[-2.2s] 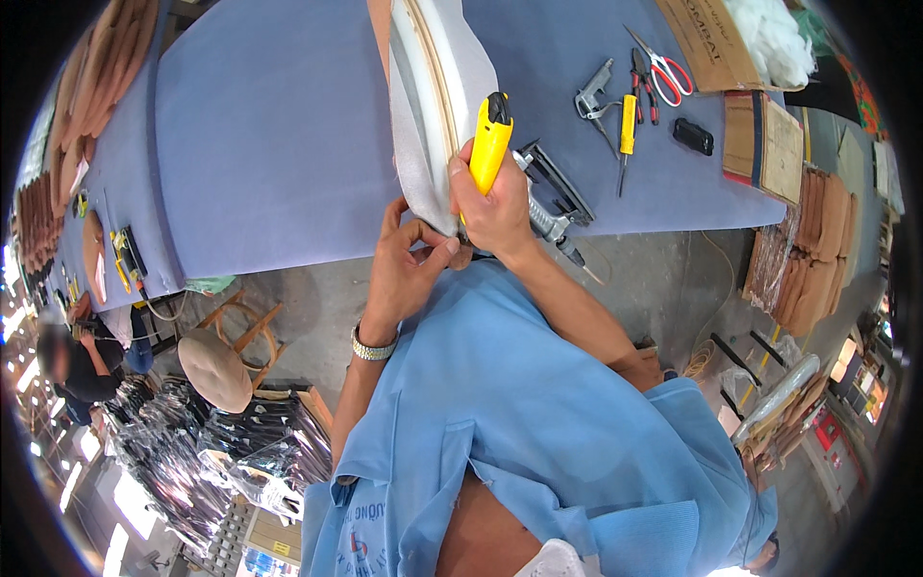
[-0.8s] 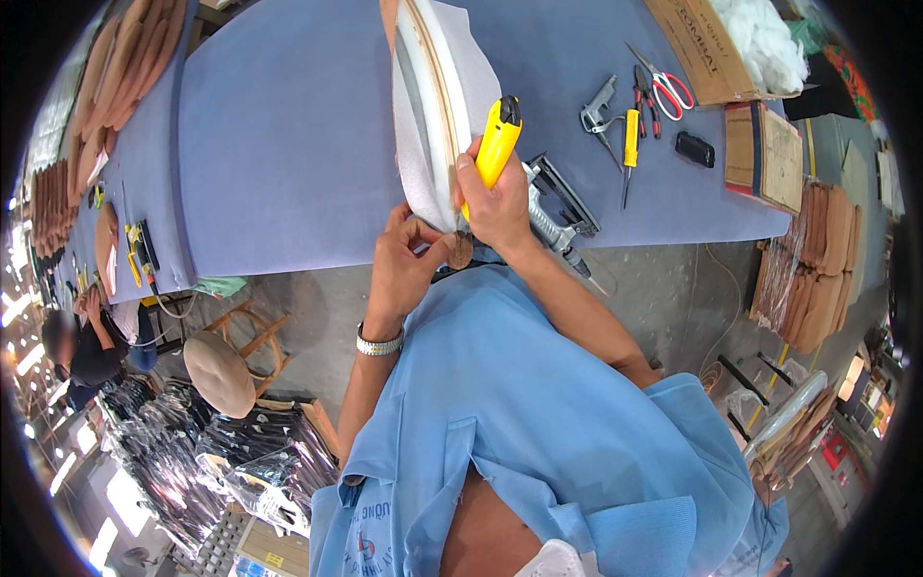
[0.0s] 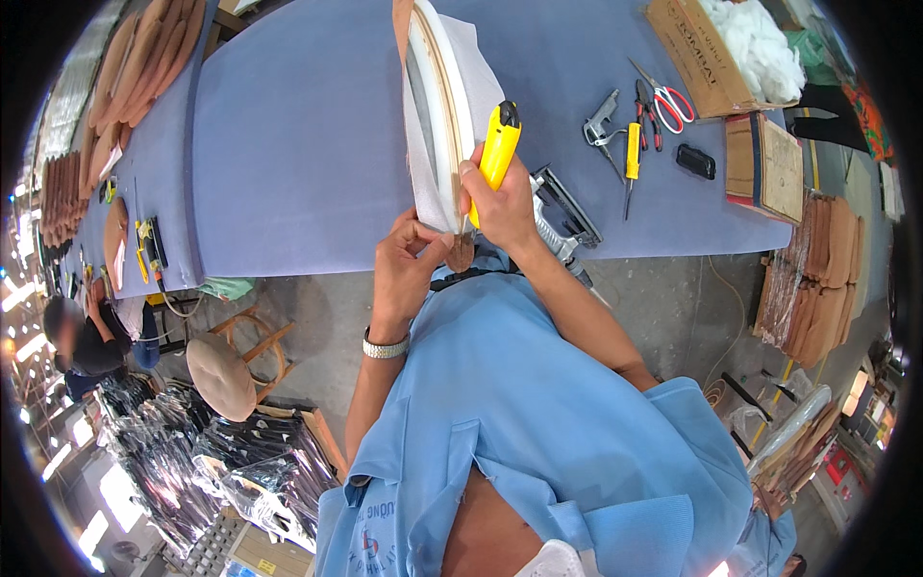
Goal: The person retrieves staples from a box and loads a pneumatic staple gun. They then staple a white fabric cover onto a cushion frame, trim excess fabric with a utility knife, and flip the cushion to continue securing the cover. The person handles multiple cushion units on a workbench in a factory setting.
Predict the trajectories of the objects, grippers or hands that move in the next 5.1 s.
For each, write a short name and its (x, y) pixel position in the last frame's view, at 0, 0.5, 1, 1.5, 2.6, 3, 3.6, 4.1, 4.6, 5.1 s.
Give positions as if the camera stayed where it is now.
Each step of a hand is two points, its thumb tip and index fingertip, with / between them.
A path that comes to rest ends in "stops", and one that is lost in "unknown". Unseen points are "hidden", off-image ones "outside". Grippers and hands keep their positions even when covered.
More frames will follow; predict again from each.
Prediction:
brown fabric-covered cushion with white lining: (447, 123) (444, 123) (434, 123) (389, 134) (376, 155) (376, 155) (376, 155) (376, 155) (376, 155) (369, 147)
yellow utility knife: (496, 154) (493, 158) (492, 157) (570, 128) stops
left hand: (448, 236)/(444, 242) (451, 235)/(447, 242) (416, 221)/(413, 234) (364, 222)/(365, 230) (387, 334)/(387, 332) (338, 250)/(340, 248) (369, 295)/(376, 297) (393, 272)/(392, 269) (381, 266)/(376, 267) (312, 225)/(321, 228)
right hand: (462, 167)/(468, 164) (461, 169)/(467, 169) (462, 160)/(466, 154) (566, 131)/(581, 113) (418, 210)/(420, 196) (464, 275)/(471, 263) (517, 231)/(519, 228) (515, 192)/(512, 185) (508, 188)/(506, 186) (396, 153)/(416, 145)

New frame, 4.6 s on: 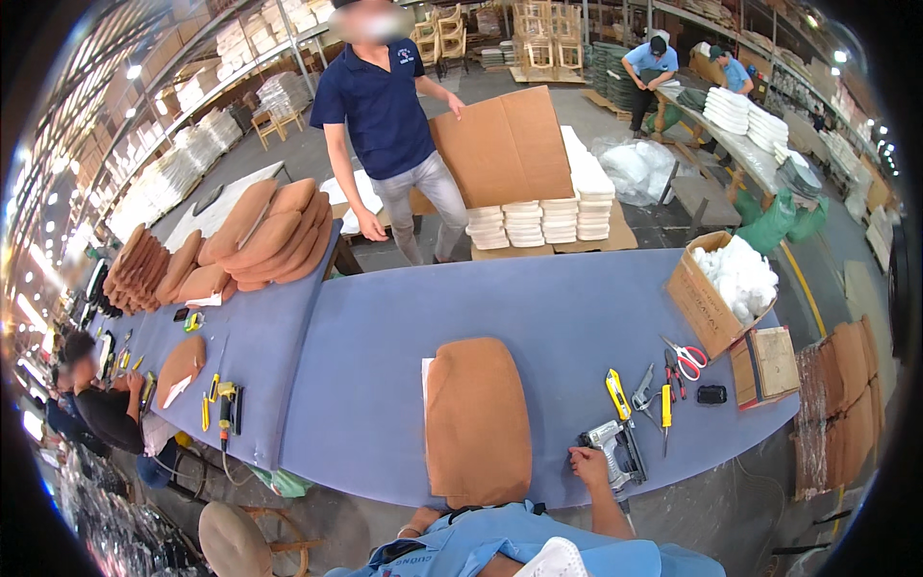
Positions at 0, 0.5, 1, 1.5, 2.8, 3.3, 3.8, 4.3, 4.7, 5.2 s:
brown fabric-covered cushion with white lining: (477, 421) (474, 415) (434, 403) (473, 425) (458, 424) (418, 411) (439, 406) (472, 394) (482, 389) (441, 378)
left hand: (448, 512)/(440, 512) (399, 465)/(405, 470) (356, 396)/(346, 379) (429, 437)/(424, 401) (336, 416)/(363, 418) (312, 362)/(318, 369) (461, 344)/(466, 322) (448, 374)/(444, 351) (458, 375)/(452, 345) (402, 392)/(393, 357)
right hand: (571, 452)/(569, 450) (496, 424)/(505, 418) (452, 416)/(458, 387) (453, 393)/(464, 393) (558, 372)/(536, 377) (550, 380)/(529, 383) (453, 344)/(458, 345) (512, 320)/(511, 336) (523, 304)/(521, 325) (491, 307)/(484, 322)

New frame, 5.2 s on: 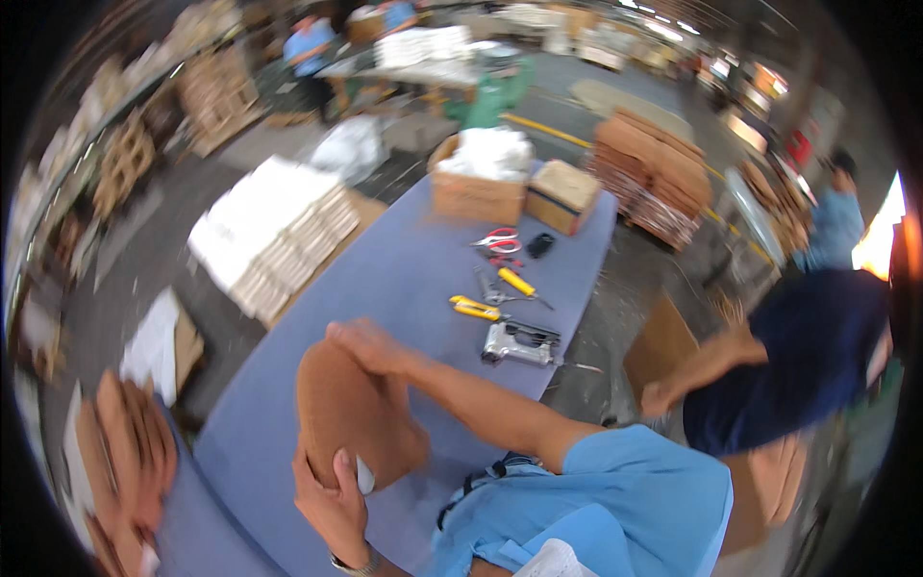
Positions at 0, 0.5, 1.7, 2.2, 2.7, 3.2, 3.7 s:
brown fabric-covered cushion with white lining: (355, 414) (358, 500) (405, 481) (413, 467) (436, 448) (440, 429) (450, 438)
left hand: (342, 452)/(306, 436) (374, 520)/(319, 511) (425, 557)/(385, 551) (449, 541)/(411, 545) (489, 506)/(458, 520) (456, 420)/(420, 433) (416, 383)/(396, 400)
right hand: (333, 329)/(338, 348) (346, 421)/(343, 432) (368, 366)/(360, 370) (368, 349)/(369, 364) (356, 346)/(363, 358) (367, 357)/(379, 368) (363, 361)/(377, 373)

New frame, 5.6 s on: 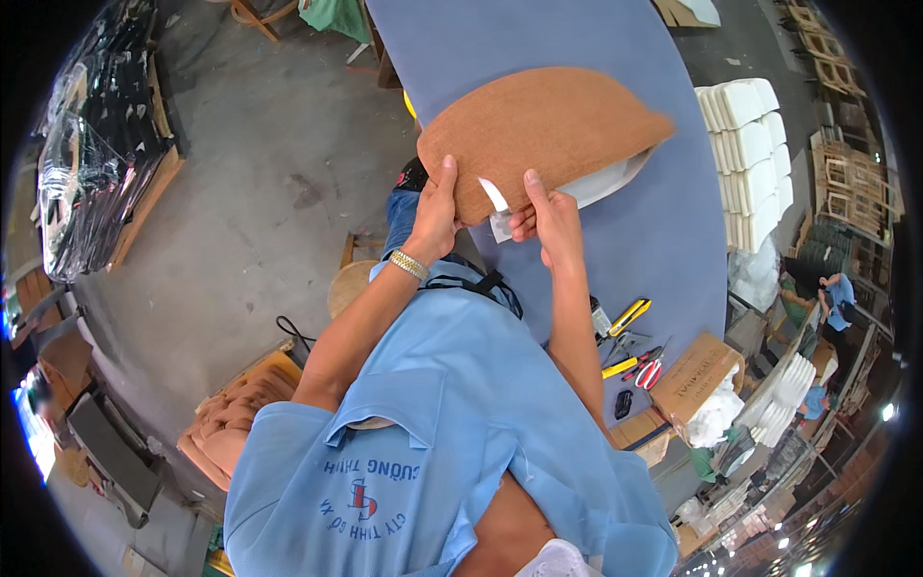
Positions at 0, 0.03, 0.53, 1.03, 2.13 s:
brown fabric-covered cushion with white lining: (541, 141) (543, 139) (585, 174) (587, 162) (597, 169)
left hand: (448, 156)/(463, 166) (449, 155)/(466, 163) (490, 158)/(515, 173) (517, 210)/(515, 158) (512, 198)/(519, 150)
right hand: (527, 173)/(521, 209) (527, 173)/(523, 210) (551, 176)/(543, 212) (548, 173)/(547, 208) (540, 180)/(528, 210)

